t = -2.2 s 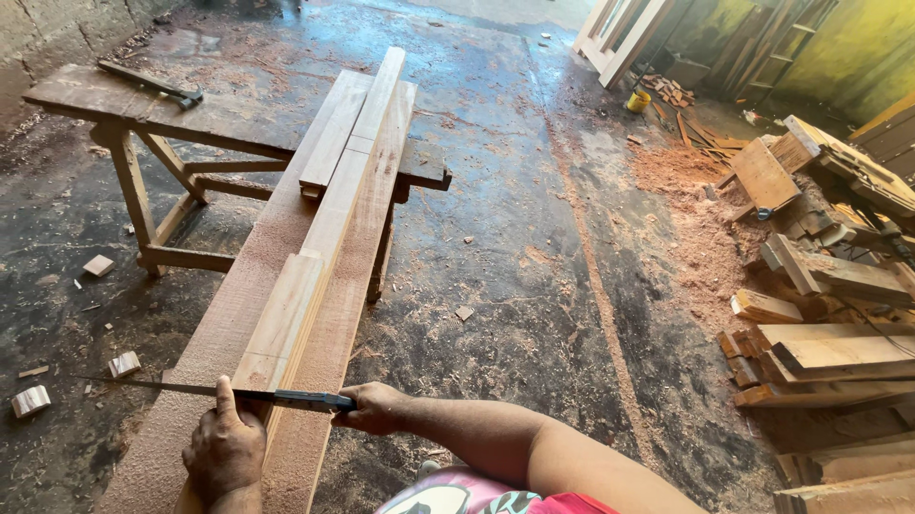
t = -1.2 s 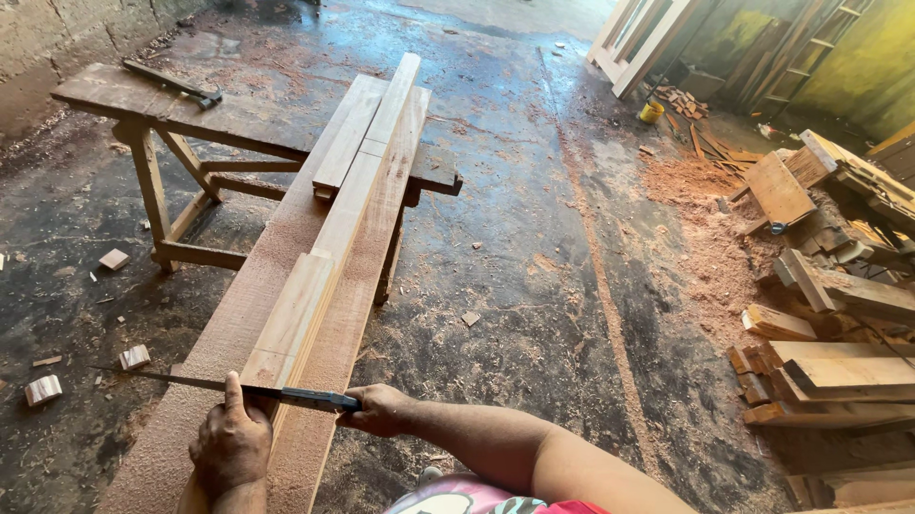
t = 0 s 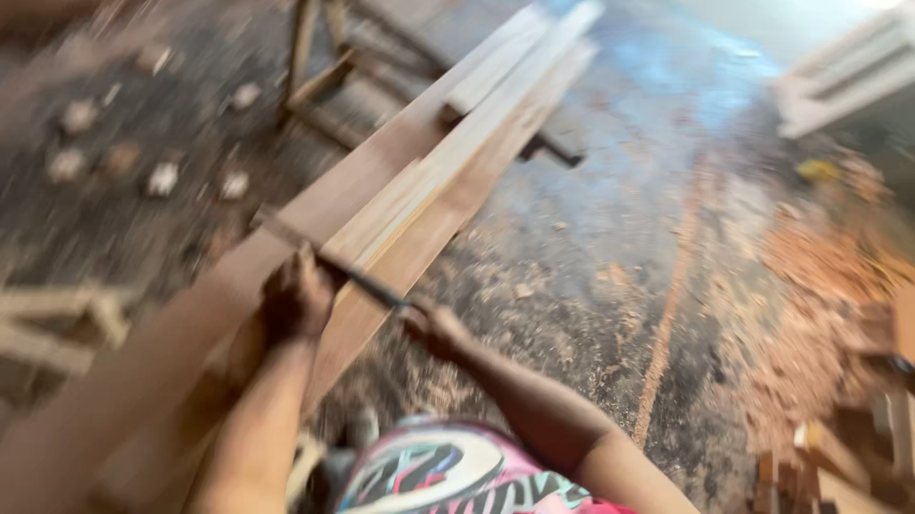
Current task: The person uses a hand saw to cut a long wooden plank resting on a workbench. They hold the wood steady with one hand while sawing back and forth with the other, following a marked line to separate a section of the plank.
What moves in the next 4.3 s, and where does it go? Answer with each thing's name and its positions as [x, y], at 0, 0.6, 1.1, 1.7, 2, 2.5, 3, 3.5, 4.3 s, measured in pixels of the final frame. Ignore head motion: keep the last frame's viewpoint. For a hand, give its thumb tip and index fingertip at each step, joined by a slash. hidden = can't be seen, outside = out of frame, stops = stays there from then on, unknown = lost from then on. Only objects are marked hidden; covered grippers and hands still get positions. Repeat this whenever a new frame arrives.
hand saw with dark handle: [347, 271] [442, 357] [413, 333] [381, 243] [400, 228] [440, 275] [410, 263] [400, 274] [392, 282]
short grooved wooden piece: [329, 257] [312, 258] [308, 254] [309, 261] [291, 276] [310, 310] [287, 312] [301, 315] [300, 312]
left hand: [316, 273]/[303, 248] [285, 265]/[269, 272] [285, 259]/[265, 267] [309, 284]/[261, 263] [289, 326]/[251, 279] [300, 377]/[293, 340] [296, 364]/[264, 310] [288, 368]/[245, 308] [293, 360]/[258, 298]
right hand: [398, 315]/[399, 321] [513, 405]/[502, 406] [491, 385]/[489, 400] [450, 308]/[445, 317] [464, 290]/[462, 306] [510, 349]/[502, 357] [474, 342]/[469, 342] [448, 325]/[444, 327] [439, 349]/[441, 351]

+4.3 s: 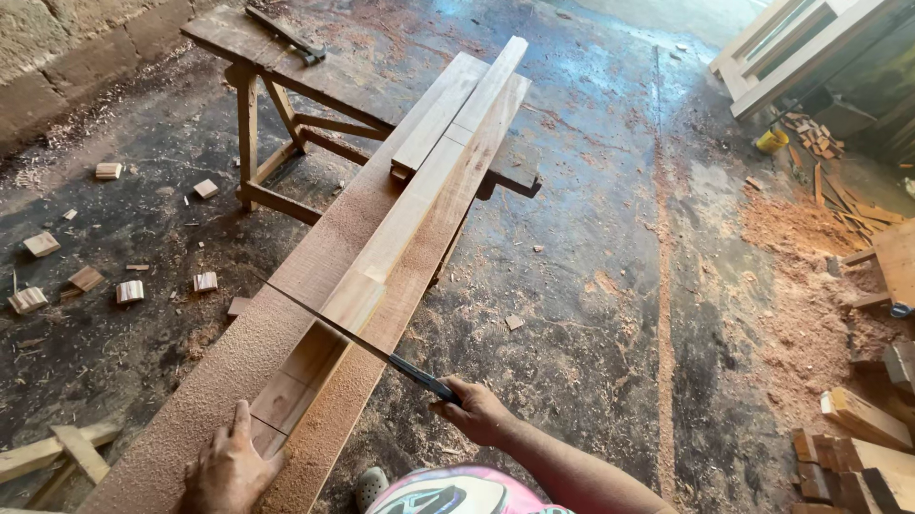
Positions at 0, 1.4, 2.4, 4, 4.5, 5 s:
hand saw with dark handle: [372, 350] [304, 390] [324, 394] [377, 413] [352, 419] [329, 406]
short grooved wooden piece: [283, 403] [253, 400] [244, 390] [248, 389] [207, 419] [220, 396]
left hand: [286, 457]/[235, 400] [236, 389]/[232, 396] [238, 360]/[243, 380] [251, 360]/[236, 372] [210, 381]/[198, 391] [216, 381]/[204, 383]
right hand: [434, 407]/[437, 407] [392, 432]/[384, 403] [408, 438]/[407, 427] [449, 458]/[453, 453] [437, 465]/[431, 449] [425, 431]/[415, 434]

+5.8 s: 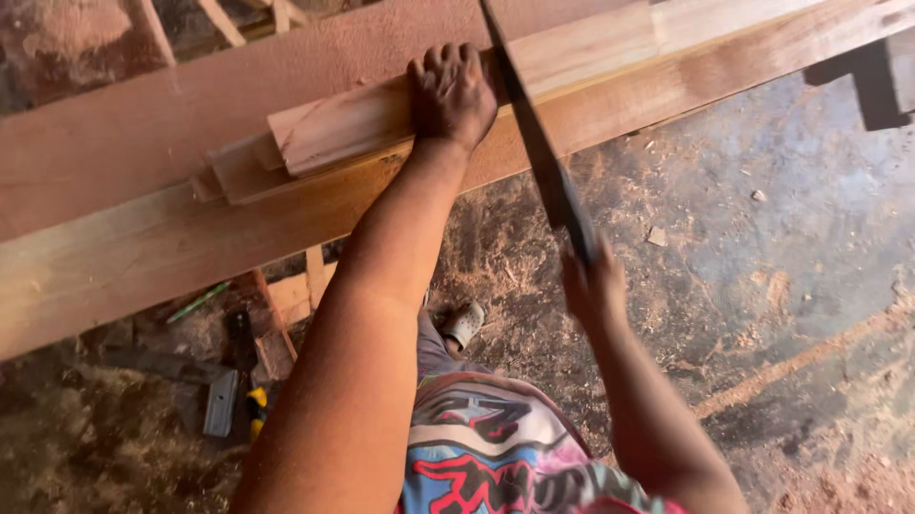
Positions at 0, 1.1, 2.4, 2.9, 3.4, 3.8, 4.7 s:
hand saw with dark handle: [538, 143] [533, 100] [489, 65] [484, 63] [493, 63] [553, 207] [550, 176]
short grooved wooden piece: [469, 84] [475, 78] [451, 96] [443, 95] [450, 99] [451, 99] [467, 93]
left hand: [481, 72]/[474, 63] [476, 72]/[478, 47] [459, 79]/[440, 78] [460, 79]/[438, 82] [469, 83]/[455, 81] [463, 78]/[458, 73] [484, 68]/[478, 64]
right hand: [568, 247]/[578, 237] [558, 200]/[568, 198] [523, 193]/[520, 187] [518, 191]/[515, 182] [519, 182]/[521, 180] [581, 300]/[587, 280] [587, 298]/[592, 285]

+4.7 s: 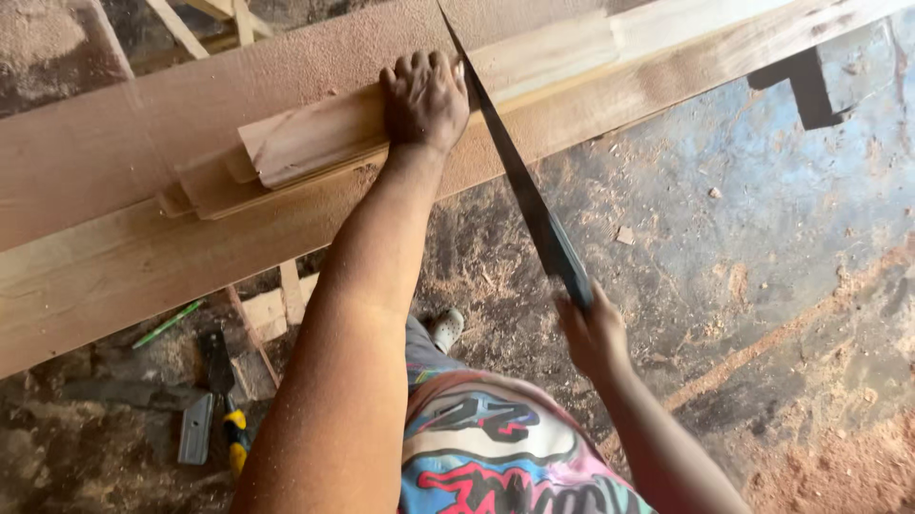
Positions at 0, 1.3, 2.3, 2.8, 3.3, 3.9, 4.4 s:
hand saw with dark handle: [520, 178] [518, 159] [547, 233] [546, 230] [549, 229] [529, 195] [541, 230]
left hand: [453, 73]/[446, 69] [459, 77]/[447, 66] [454, 76]/[440, 69] [448, 59]/[431, 50] [448, 61]/[433, 47] [451, 74]/[432, 64] [453, 80]/[433, 66]
right hand: [560, 297]/[564, 284] [556, 260]/[563, 248] [592, 325]/[592, 308] [584, 322]/[589, 308] [593, 318]/[593, 302] [569, 280]/[573, 266] [574, 304]/[581, 286]

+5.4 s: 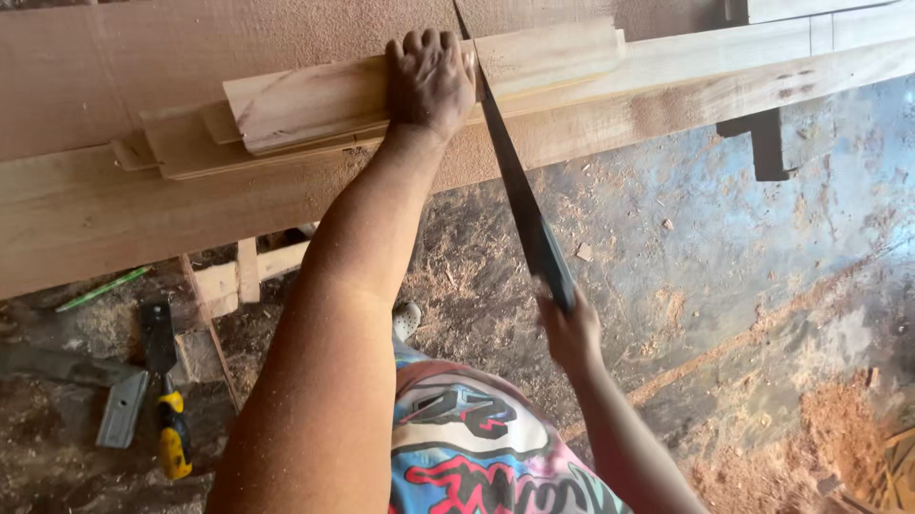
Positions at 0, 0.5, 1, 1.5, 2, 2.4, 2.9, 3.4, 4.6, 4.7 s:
hand saw with dark handle: [515, 178] [521, 156] [533, 138] [512, 90] [581, 140] [592, 221] [587, 227] [584, 254] [522, 152] [525, 156]
short grooved wooden piece: [429, 84] [444, 72] [456, 54] [444, 64] [464, 113] [503, 178] [501, 186] [498, 192] [450, 71] [448, 65]
left hand: [467, 56]/[449, 39] [477, 39]/[463, 16] [484, 40]/[475, 10] [469, 57]/[454, 36] [433, 157]/[406, 91] [461, 220]/[469, 170] [456, 241]/[475, 153] [449, 218]/[485, 183] [458, 43]/[431, 2] [456, 32]/outside
right hand: [545, 299]/[549, 282] [542, 267]/[547, 259] [551, 242]/[553, 248] [529, 203]/[531, 206] [581, 260]/[578, 260] [568, 333]/[568, 325] [562, 333]/[564, 324] [561, 353]/[561, 346] [552, 274]/[560, 249] [556, 273]/[560, 250]

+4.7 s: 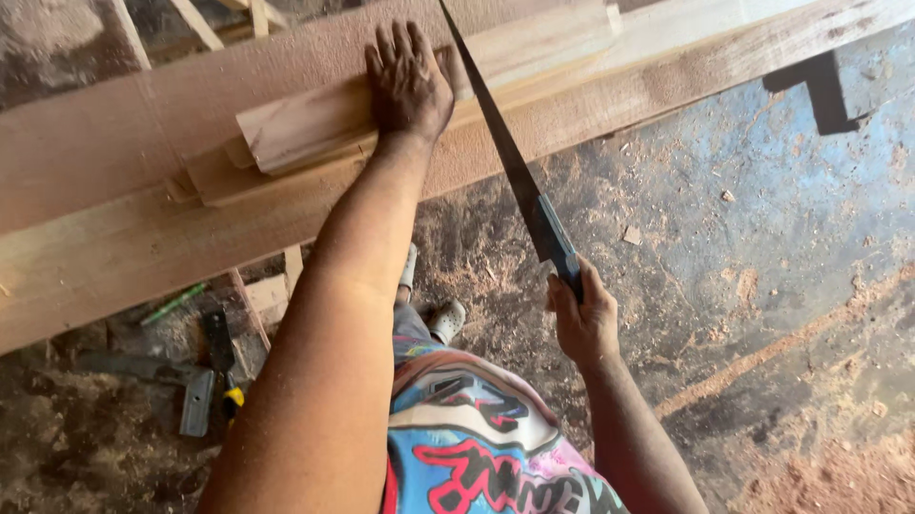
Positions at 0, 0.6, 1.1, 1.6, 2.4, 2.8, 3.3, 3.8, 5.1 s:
hand saw with dark handle: [515, 164] [462, 41] [476, 91] [621, 216] [648, 241] [660, 218] [705, 262] [762, 217] [762, 200]
short grooved wooden piece: [436, 83] [433, 81] [415, 93] [420, 126] [112, 237] [89, 236] hidden hidden hidden
left hand: [438, 50]/[408, 16] [430, 55]/[427, 54] [431, 66]/[421, 58] [457, 146]/[428, 66] [170, 241]/[68, 214] [169, 219]/[49, 192] [455, 107]/[420, 35] outside [686, 17]/outside
right hand: [558, 279]/[562, 254] [500, 153]/[504, 149] [497, 177]/[498, 180] [596, 321]/[591, 318] [625, 324]/[618, 335] [646, 318]/[641, 329] [674, 341]/[662, 349] [730, 285]/[713, 292] [733, 279]/[730, 270]

